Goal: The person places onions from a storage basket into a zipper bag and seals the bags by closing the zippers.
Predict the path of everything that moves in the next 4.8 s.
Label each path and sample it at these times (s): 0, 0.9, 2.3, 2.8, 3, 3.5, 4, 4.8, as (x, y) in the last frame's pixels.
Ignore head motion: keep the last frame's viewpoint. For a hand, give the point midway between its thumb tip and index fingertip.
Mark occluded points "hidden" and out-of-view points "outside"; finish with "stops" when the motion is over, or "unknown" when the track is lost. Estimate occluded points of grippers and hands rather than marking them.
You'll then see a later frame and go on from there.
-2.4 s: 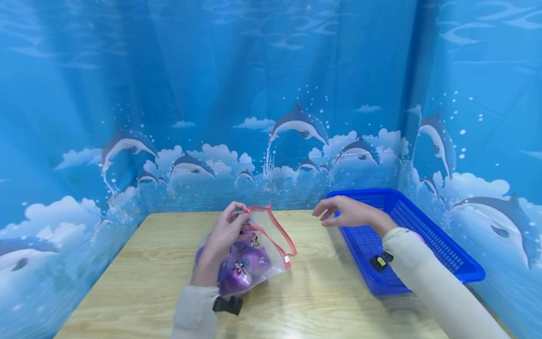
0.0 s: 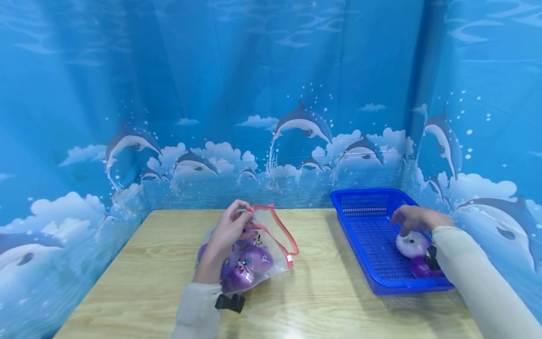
pale purple-white onion: (412, 244) (402, 245) (375, 223) (361, 218) (355, 217) (343, 216) (332, 218) (306, 224)
right hand: (398, 231) (394, 236) (368, 218) (354, 213) (348, 211) (336, 211) (325, 214) (300, 219)

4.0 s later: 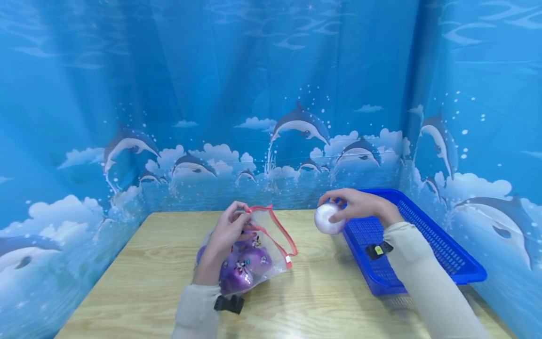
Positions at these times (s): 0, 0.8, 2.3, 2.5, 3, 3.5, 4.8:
pale purple-white onion: (329, 218) (304, 225) (284, 232) (285, 233) (282, 235) (274, 236) (266, 243)
right hand: (323, 214) (298, 220) (280, 228) (280, 228) (278, 230) (272, 232) (271, 237)

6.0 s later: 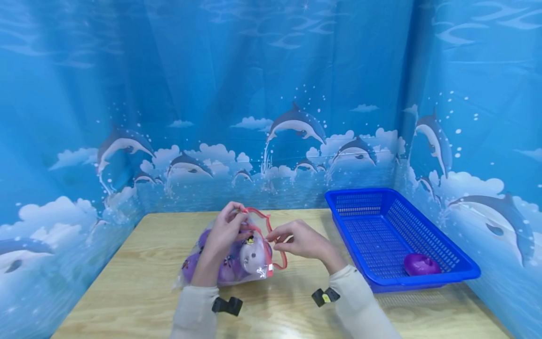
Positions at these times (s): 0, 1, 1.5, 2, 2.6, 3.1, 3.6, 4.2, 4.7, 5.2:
pale purple-white onion: (255, 256) (267, 258) stops
right hand: (268, 244) (273, 246) (271, 252) (277, 245) (322, 236) (361, 234) (380, 237) (401, 243) (409, 249) (406, 257)

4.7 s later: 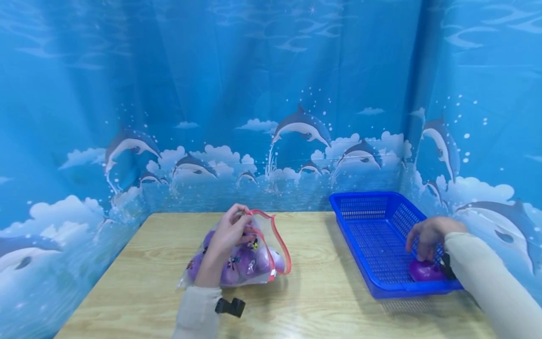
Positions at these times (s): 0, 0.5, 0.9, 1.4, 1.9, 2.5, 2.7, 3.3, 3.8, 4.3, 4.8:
dark purple onion: (425, 270) (418, 269) (412, 270) (412, 270) (406, 263) (389, 242) (384, 238) (372, 230) (359, 225) (345, 224) (329, 226)
right hand: (415, 254) (411, 262) (406, 263) (407, 265) (404, 252) (384, 238) (379, 235) (365, 226) (354, 222) (340, 222) (324, 223)

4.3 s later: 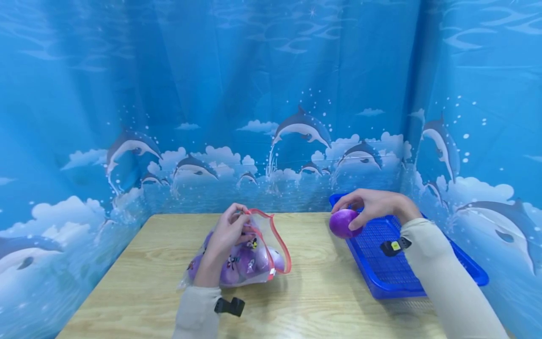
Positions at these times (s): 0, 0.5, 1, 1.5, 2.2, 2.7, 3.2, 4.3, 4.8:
dark purple onion: (346, 223) (329, 225) (315, 228) (301, 233) (290, 236) (283, 234) (276, 234) (270, 234) (266, 235)
right hand: (340, 222) (325, 223) (310, 227) (296, 232) (284, 234) (277, 233) (273, 231) (272, 231) (267, 233)

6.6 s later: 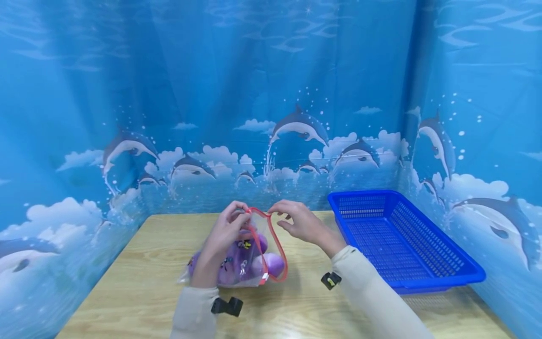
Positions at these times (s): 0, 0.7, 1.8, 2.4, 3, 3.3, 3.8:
clear zipper bag with red seal: (242, 254) (251, 244) (265, 229) (270, 222) (269, 227) (268, 225) (271, 232)
pale purple-white onion: (269, 265) (265, 254) hidden hidden hidden hidden hidden
dark purple onion: (256, 244) (263, 228) hidden hidden hidden hidden hidden
left hand: (249, 213) (242, 201) (247, 199) (228, 191) (230, 193) (220, 192) (237, 197)
right hand: (271, 219) (282, 204) (298, 190) (312, 182) (309, 191) (317, 187) (307, 196)

